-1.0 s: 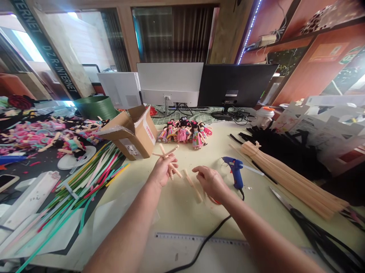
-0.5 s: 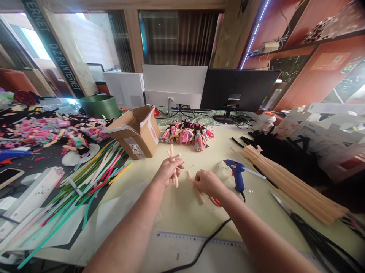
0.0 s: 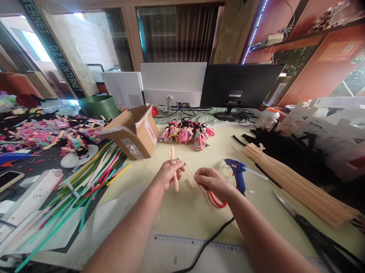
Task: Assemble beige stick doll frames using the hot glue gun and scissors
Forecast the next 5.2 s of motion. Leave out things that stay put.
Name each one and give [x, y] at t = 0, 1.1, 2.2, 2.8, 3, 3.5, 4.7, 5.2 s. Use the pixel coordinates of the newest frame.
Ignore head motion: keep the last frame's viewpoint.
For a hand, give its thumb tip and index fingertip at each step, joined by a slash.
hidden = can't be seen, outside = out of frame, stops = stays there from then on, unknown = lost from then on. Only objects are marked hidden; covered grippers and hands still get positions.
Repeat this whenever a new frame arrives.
beige stick doll frame: [174, 166] [175, 166] [167, 162] [171, 164] [172, 164] [174, 163] [172, 161] [175, 159]
left hand: [185, 161]/[185, 164] [187, 162]/[185, 166] [178, 157]/[176, 157] [182, 159]/[182, 161] [184, 159]/[185, 161] [188, 162]/[184, 163] [179, 157]/[178, 156] [179, 158]/[181, 155]
right hand: [197, 179]/[197, 183] [195, 181]/[195, 184] [201, 180]/[199, 183] [194, 177]/[196, 183] [193, 176]/[197, 183] [191, 178]/[198, 184] [197, 173]/[197, 174] [200, 166]/[205, 174]

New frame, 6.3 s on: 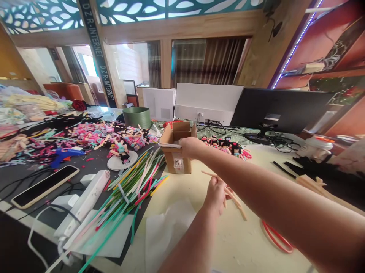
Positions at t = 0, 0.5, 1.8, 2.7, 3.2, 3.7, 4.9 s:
beige stick doll frame: [222, 184] [225, 185] [227, 186] [222, 182] [219, 180] [226, 186] [248, 199]
left hand: [230, 177]/[226, 178] [231, 182]/[229, 182] [235, 182]/[232, 183] unknown
right hand: [178, 157]/[182, 153] [194, 146]/[192, 146] [183, 138]/[186, 141] [173, 153]/[168, 152] [163, 185]/[157, 185] [234, 182]/[234, 190] [252, 205]/[252, 210]

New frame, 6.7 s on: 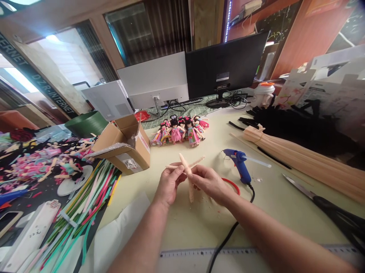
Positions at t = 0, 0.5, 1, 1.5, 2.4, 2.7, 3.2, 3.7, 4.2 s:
beige stick doll frame: [189, 173] [188, 173] [188, 173] [183, 171] [184, 169] [182, 165] [179, 165] [185, 168] [186, 170]
left hand: [183, 166]/[184, 167] [180, 164]/[179, 167] [187, 169]/[188, 168] [183, 166]/[184, 168] [184, 168]/[185, 166] [183, 164]/[183, 161] [180, 164]/[179, 161] [186, 169]/[185, 168] [182, 166]/[186, 169]
right hand: [187, 174]/[191, 180] [187, 174]/[188, 177] [187, 173]/[187, 179] [191, 175]/[197, 182] [195, 172]/[195, 177] [214, 168]/[206, 167] [214, 181]/[213, 176] [199, 174]/[199, 180] [195, 181]/[196, 185]

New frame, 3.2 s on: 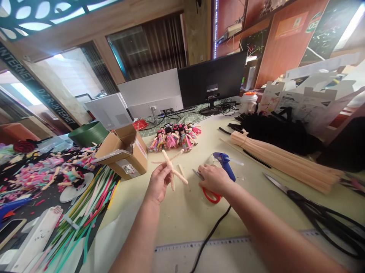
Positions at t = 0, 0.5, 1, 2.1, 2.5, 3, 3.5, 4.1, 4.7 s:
beige stick doll frame: [171, 168] [177, 170] [178, 172] [181, 169] [178, 171] [177, 175] [179, 176] [185, 170] [179, 170]
white paper sheet: [118, 236] [118, 236] [118, 236] [118, 236] [123, 237] [104, 256] [109, 249] [123, 229] [111, 233]
left hand: [172, 166]/[171, 164] [177, 171]/[177, 170] [174, 168]/[178, 171] [129, 163]/[131, 160] [116, 217]/[115, 210] [87, 244]/[92, 243] [107, 227]/[109, 225] [123, 229]/[127, 219] [121, 240]/[117, 219]
right hand: [203, 181]/[203, 177] [188, 174]/[189, 180] [185, 181]/[186, 185] [187, 177]/[185, 178] [185, 180]/[184, 181] [184, 184]/[182, 183] [187, 183]/[186, 185] [191, 176]/[190, 178] [187, 176]/[187, 179]

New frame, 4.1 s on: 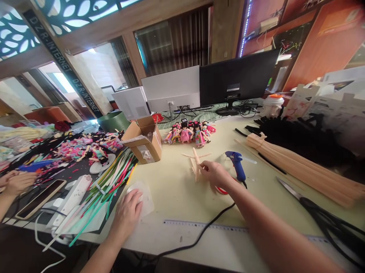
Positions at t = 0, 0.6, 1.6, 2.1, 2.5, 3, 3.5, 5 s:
beige stick doll frame: [197, 162] [192, 161] [179, 170] [155, 156] [151, 156] [158, 157] [192, 161] [196, 169]
white paper sheet: [139, 201] [129, 203] [114, 211] stops
left hand: [139, 201]/[142, 194] [136, 210]/[134, 194] [181, 170]/[181, 171] [158, 158]/[158, 160] [154, 157]/[154, 160] [161, 157]/[161, 158] [196, 164]/[192, 162] [195, 168]/[195, 162]
right hand: [202, 169]/[201, 170] [198, 168]/[198, 170] [184, 177]/[186, 181] [189, 174]/[188, 177] [190, 173]/[189, 176] [191, 173]/[189, 175] [202, 157]/[200, 161] [200, 163]/[201, 167]

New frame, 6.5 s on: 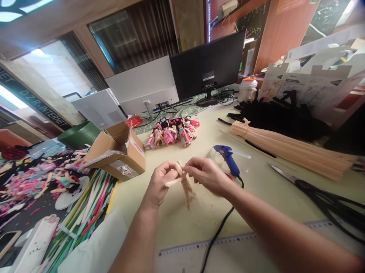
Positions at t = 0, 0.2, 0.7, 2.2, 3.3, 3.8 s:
beige stick doll frame: [184, 180] [185, 181] [181, 181] [184, 170] [185, 178] [185, 180]
left hand: [180, 171]/[182, 172] [181, 170]/[183, 172] [180, 168]/[182, 169] [187, 167]/[185, 169] [186, 171]/[185, 172] [186, 171]/[186, 172]
right hand: [188, 169]/[186, 174] [188, 170]/[184, 173] [186, 174]/[183, 175] [191, 160]/[192, 165] [188, 170]/[190, 175] [189, 172]/[191, 176]

